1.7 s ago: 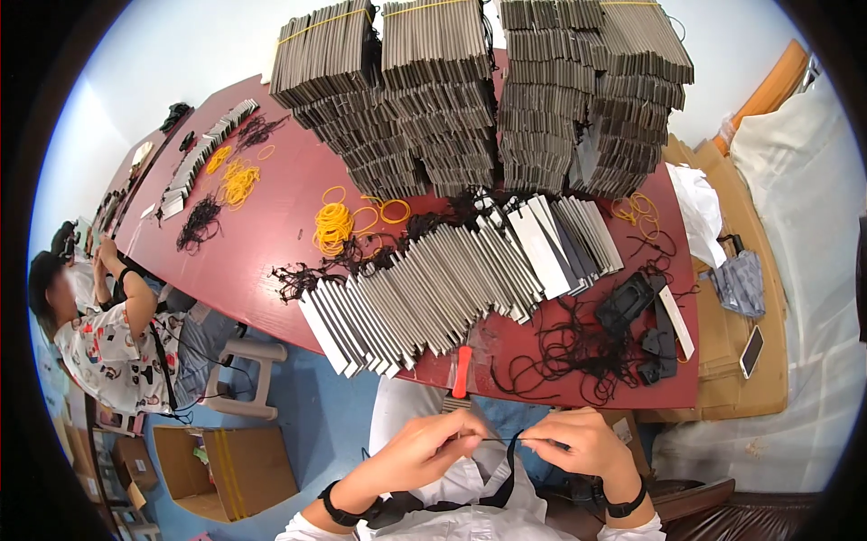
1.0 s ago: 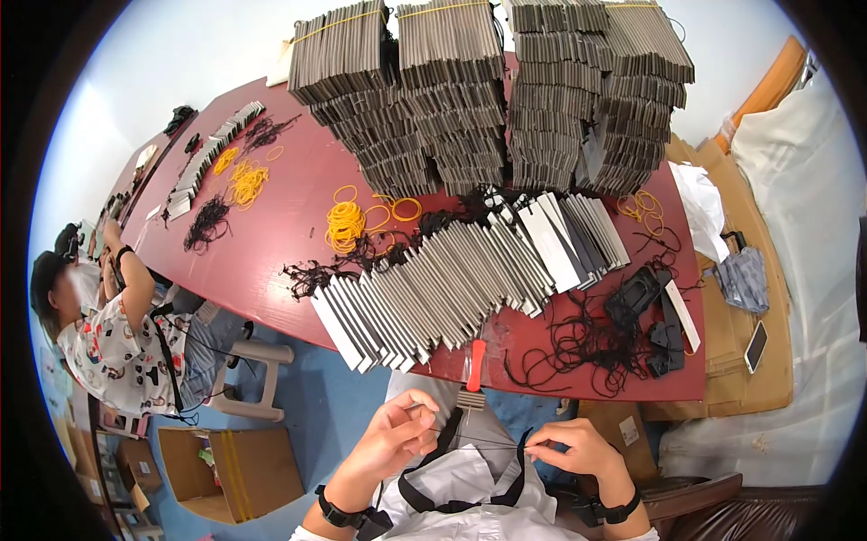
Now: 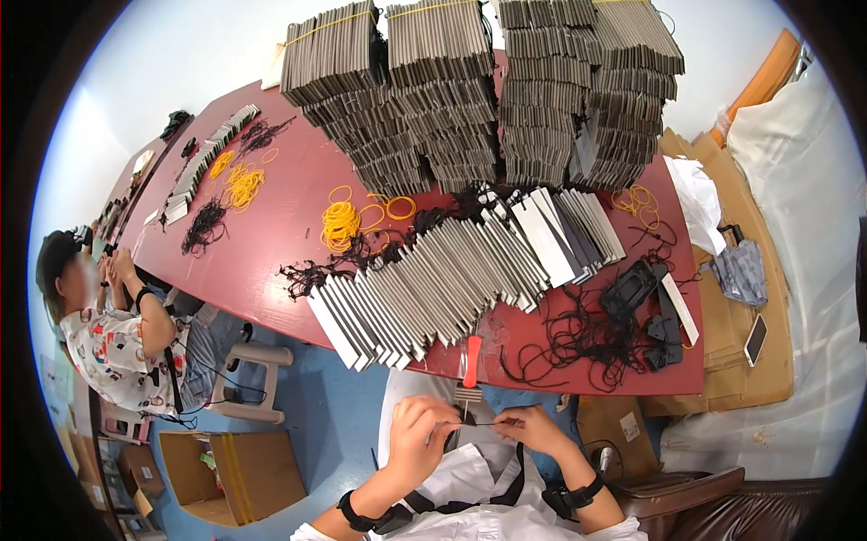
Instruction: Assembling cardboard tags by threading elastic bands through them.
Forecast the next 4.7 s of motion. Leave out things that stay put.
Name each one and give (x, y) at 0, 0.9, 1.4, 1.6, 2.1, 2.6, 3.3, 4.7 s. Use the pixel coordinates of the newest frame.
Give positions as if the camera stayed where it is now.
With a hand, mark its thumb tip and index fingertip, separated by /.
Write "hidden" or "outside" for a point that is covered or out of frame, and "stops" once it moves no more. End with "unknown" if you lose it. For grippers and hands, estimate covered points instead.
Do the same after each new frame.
black elastic band: (477, 425) (485, 431) (494, 443) (481, 425) (442, 371) hidden hidden hidden
white-faced cardboard tag: hidden (462, 415) (505, 437) (494, 454) (481, 425) (533, 224) (543, 240) (543, 240)
black elastic band: hidden hidden hidden hidden hidden hidden (550, 317) (518, 375)
left hand: (455, 424)/(453, 419) (451, 439)/(452, 432) (487, 443)/(489, 437) (494, 446)/(497, 437) (424, 306)/(414, 308) (454, 296)/(451, 264) (488, 335)/(487, 330) (500, 357)/(495, 349)
right hand: (497, 429)/(495, 424) (506, 440)/(500, 434) (490, 447)/(496, 420) (463, 461)/(463, 428) (479, 447)/(492, 414) (535, 233)/(551, 213) (545, 321)/(555, 312) (534, 360)/(542, 350)

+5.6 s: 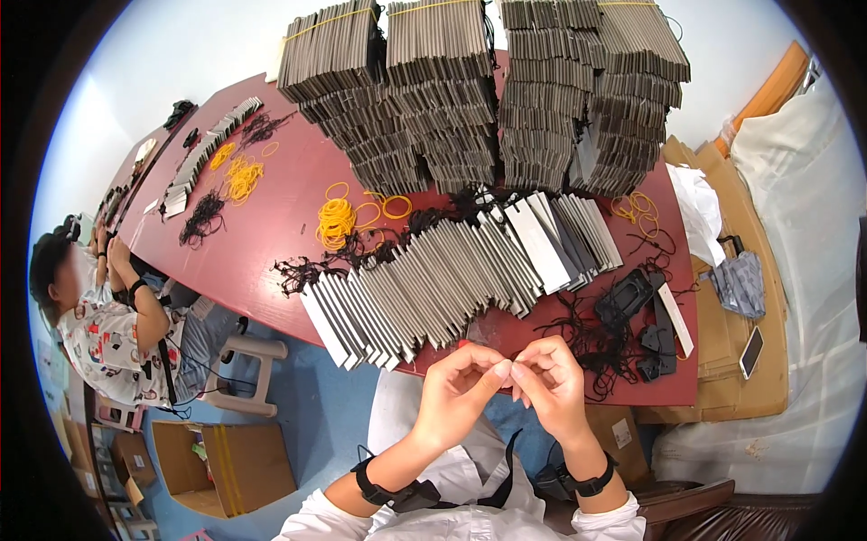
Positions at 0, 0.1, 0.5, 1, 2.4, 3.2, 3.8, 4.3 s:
black elastic band: (511, 368) (512, 366) (521, 353) (517, 361) hidden (545, 375) (542, 396) (533, 417)
left hand: (504, 371)/(507, 364) (502, 365)/(506, 359) (502, 358)/(504, 350) (502, 368)/(504, 354) (449, 322)/(455, 317) (537, 381)/(548, 372) (525, 395)/(531, 392) (525, 407)/(531, 400)
right hand: (517, 369)/(520, 361) (523, 369)/(528, 358) (538, 364)/(546, 346) (524, 375)/(531, 355) (597, 314)/(597, 297) (558, 376)/(567, 375) (546, 417)/(540, 392) (537, 425)/(543, 413)

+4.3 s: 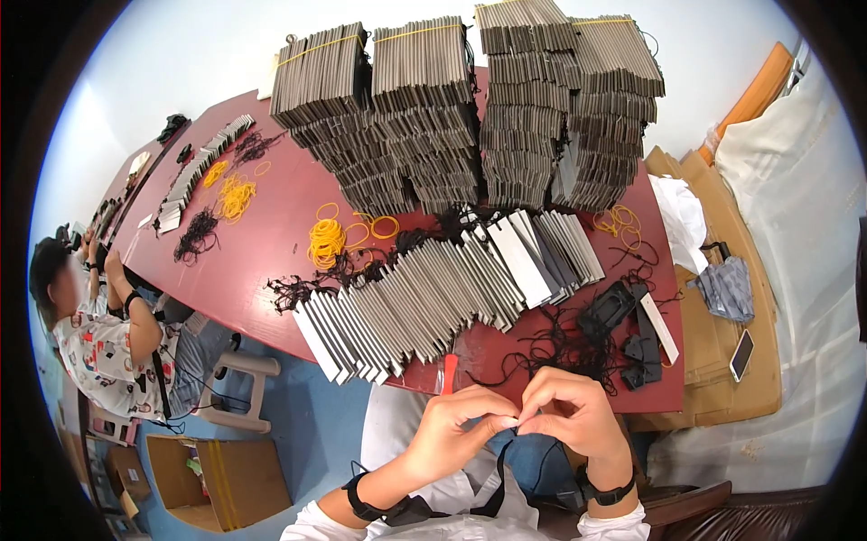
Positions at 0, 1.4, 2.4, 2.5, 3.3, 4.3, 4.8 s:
black elastic band: (518, 426) (518, 450) (527, 440) (526, 440) (528, 439) (521, 407) (527, 398)
left hand: (509, 417)/(516, 410) (517, 444)/(520, 449) (521, 437)/(520, 445) (520, 437)/(520, 445) (519, 441)/(525, 442) (502, 400)/(505, 406) (518, 409)/(525, 392)
right hand: (521, 433)/(526, 421) (523, 443)/(523, 436) (531, 438)/(532, 424) (532, 439)/(533, 423) (531, 436)/(535, 429) (533, 399)/(540, 396) (532, 405)/(540, 402)

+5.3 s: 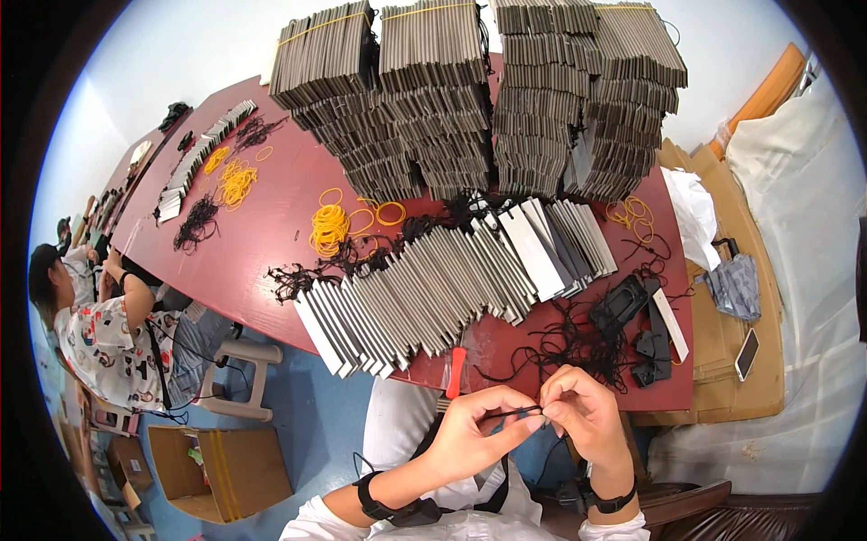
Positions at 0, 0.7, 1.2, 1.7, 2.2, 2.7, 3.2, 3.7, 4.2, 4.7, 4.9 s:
left hand: (536, 423)/(538, 407) (528, 432)/(534, 422) (522, 428)/(528, 430) (515, 429)/(523, 423) (515, 410)/(516, 398) (512, 416)/(516, 409) (510, 412)/(514, 408) (513, 415)/(517, 408) (508, 415)/(514, 410) (510, 419)/(521, 418) (512, 416)/(522, 415)
right hand: (545, 406)/(549, 402) (538, 414)/(537, 410) (537, 417)/(537, 414) (540, 425)/(540, 408) (535, 407)/(541, 401) (531, 412)/(534, 400) (534, 419)/(528, 396) (534, 417)/(533, 399) (535, 418)/(531, 401) (517, 427)/(520, 403) (519, 425)/(520, 408)

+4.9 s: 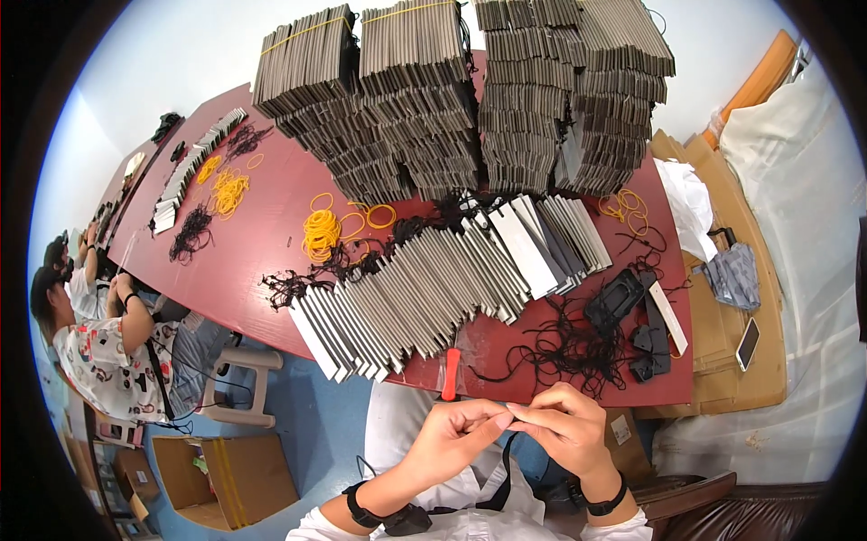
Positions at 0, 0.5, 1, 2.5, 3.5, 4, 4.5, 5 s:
black elastic band: (512, 417) (510, 437) (473, 444) (459, 447) (460, 426) (457, 431) (458, 438) (462, 451)
left hand: (508, 416)/(519, 414) (494, 435)/(499, 422) (438, 448)/(444, 434) (411, 417)/(403, 404) (434, 420)/(438, 413) (435, 429)/(433, 422) (442, 441)/(437, 432) (436, 447)/(433, 441)
right hand: (516, 425)/(516, 408) (525, 442)/(523, 435) (517, 448)/(511, 441) (512, 460)/(512, 454) (477, 437)/(475, 435) (474, 439)/(472, 438) (472, 450)/(468, 450) (484, 460)/(475, 461)

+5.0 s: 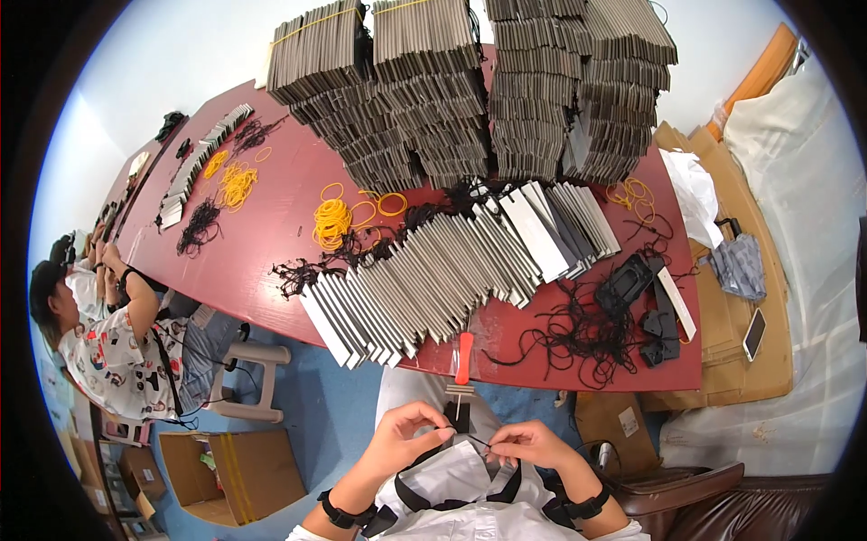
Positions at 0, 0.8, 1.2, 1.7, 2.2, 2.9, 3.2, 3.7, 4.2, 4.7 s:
black elastic band: (474, 438) (486, 456) (464, 427) (444, 376) (444, 308) hidden hidden hidden hidden hidden
dark-faced cardboard tag: (458, 417) (478, 437) (489, 448) (513, 418) (536, 332) (547, 221) (550, 228) stops
left hand: (448, 434)/(445, 428) (481, 456)/(484, 448) (455, 410)/(449, 404) (398, 345)/(390, 344) (388, 306)/(384, 296) (308, 285)/(312, 272) (295, 240)/(292, 236) (355, 239)/(356, 233) (367, 240)/(372, 224) (385, 257)/(396, 244)
right hand: (495, 448)/(486, 449) (485, 466)/(475, 442) (466, 468)/(460, 425) (517, 443)/(523, 398) (551, 357)/(560, 338) (542, 238)/(549, 213) (552, 277)/(557, 251) (569, 337)/(572, 315) (554, 364)/(556, 349) (537, 367)/(533, 357)

